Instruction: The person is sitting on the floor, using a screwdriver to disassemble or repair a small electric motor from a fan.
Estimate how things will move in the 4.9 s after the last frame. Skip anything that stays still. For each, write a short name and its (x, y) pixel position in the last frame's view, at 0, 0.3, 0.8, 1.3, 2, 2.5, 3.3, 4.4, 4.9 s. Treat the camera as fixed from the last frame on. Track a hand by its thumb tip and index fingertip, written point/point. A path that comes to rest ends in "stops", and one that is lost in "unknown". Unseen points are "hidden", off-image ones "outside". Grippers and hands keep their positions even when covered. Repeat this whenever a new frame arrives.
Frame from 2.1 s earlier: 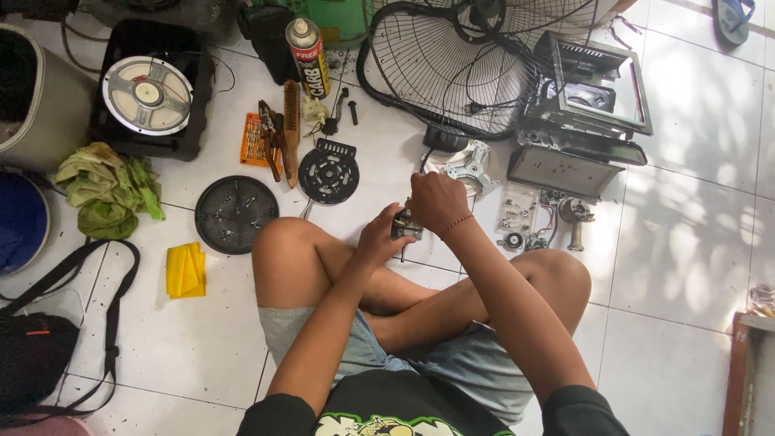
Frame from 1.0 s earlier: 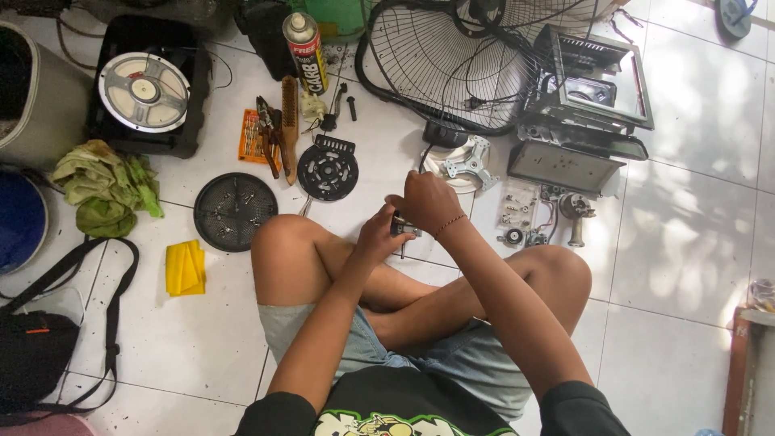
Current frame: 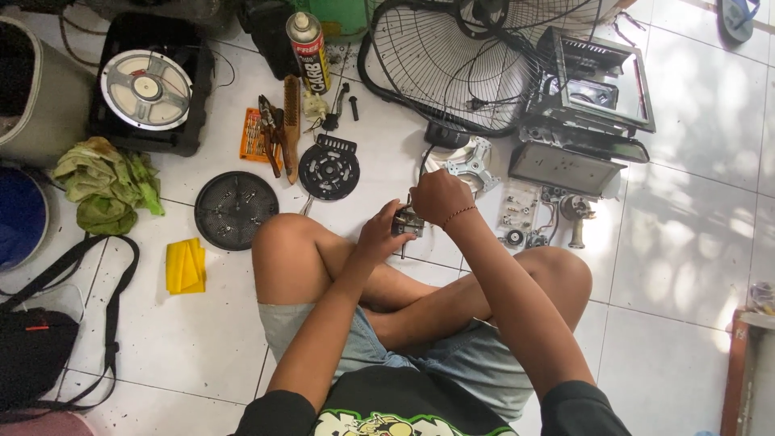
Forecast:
right hand: (417, 191)/(432, 195) (406, 200)/(421, 194) (409, 201)/(425, 196) (408, 202)/(422, 193) (411, 195)/(426, 199) (413, 203)/(424, 202) (412, 201)/(433, 202) (420, 203)/(432, 204) (421, 208)/(425, 204)

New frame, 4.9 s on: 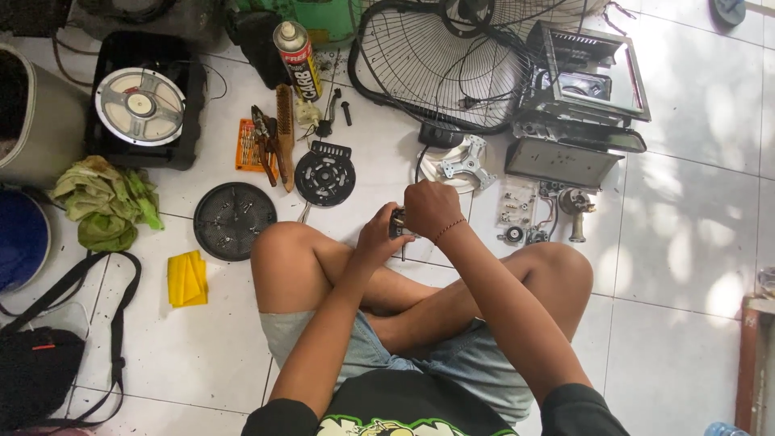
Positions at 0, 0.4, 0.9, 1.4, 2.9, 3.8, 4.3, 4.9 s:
right hand: (417, 210)/(421, 206) (421, 209)/(431, 210) (419, 206)/(426, 196) (410, 207)/(425, 197) (416, 206)/(423, 203) (418, 203)/(427, 201) (412, 205)/(419, 205) (403, 207)/(422, 189)

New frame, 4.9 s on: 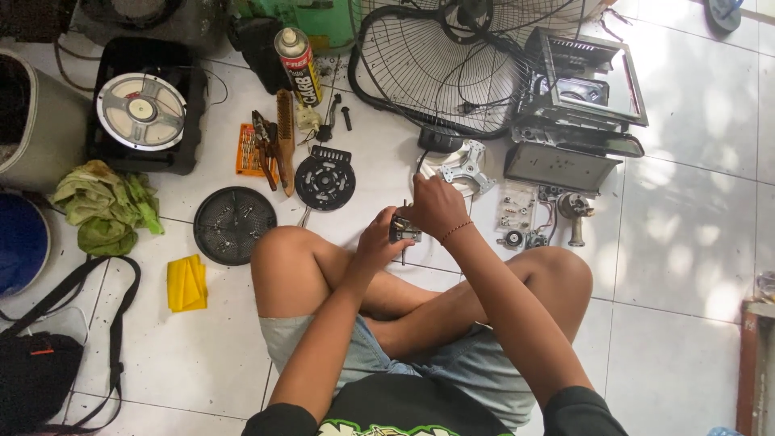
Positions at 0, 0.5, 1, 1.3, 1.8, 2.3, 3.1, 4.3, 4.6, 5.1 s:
yellow and black screwdriver: (409, 212) (410, 206) (411, 199) (412, 195) (413, 191) (414, 195) stops
left hand: (414, 245)/(400, 212) (413, 245)/(400, 211) (414, 245)/(400, 211) (416, 243)/(399, 208) (416, 244)/(402, 206) (410, 223)/(406, 186) (408, 211)/(415, 181) stops
right hand: (403, 210)/(422, 192) (413, 198)/(422, 200) (411, 185)/(428, 194) (402, 204)/(410, 183) (410, 197)/(413, 176) (415, 204)/(417, 184) (418, 202)/(417, 188) (419, 201)/(424, 191) stops

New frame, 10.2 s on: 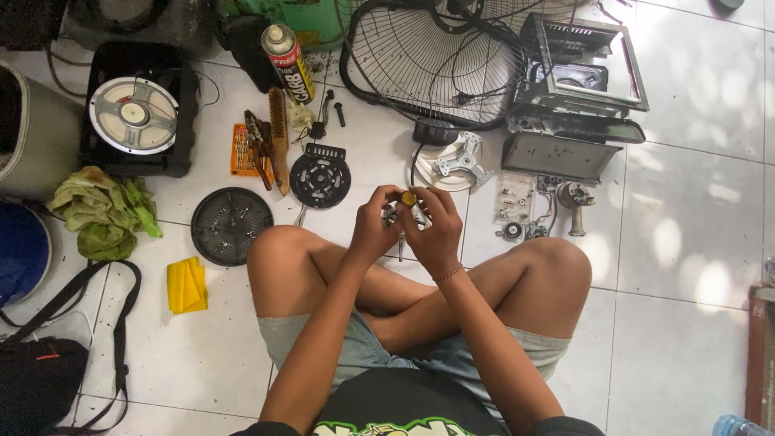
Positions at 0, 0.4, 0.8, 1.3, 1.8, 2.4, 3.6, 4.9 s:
yellow and black screwdriver: (408, 199) (409, 201) (408, 199) (408, 198) (411, 201) (410, 199) (410, 211) (414, 217)
small metal electric motor with shaft: (400, 217) (399, 217) (400, 217) (400, 217) (400, 216) (401, 216) (396, 228) (396, 232)
left hand: (403, 212)/(403, 194) (403, 212)/(403, 194) (404, 209)/(408, 194) (408, 210)/(411, 190) (408, 211)/(410, 192) (407, 211)/(410, 192) (385, 213)/(394, 213) (375, 211)/(378, 208)
right hand: (403, 204)/(411, 189) (403, 204)/(409, 192) (404, 204)/(411, 188) (408, 205)/(411, 191) (408, 204)/(408, 194) (410, 205)/(410, 189) (409, 209)/(415, 188) (418, 219)/(425, 208)

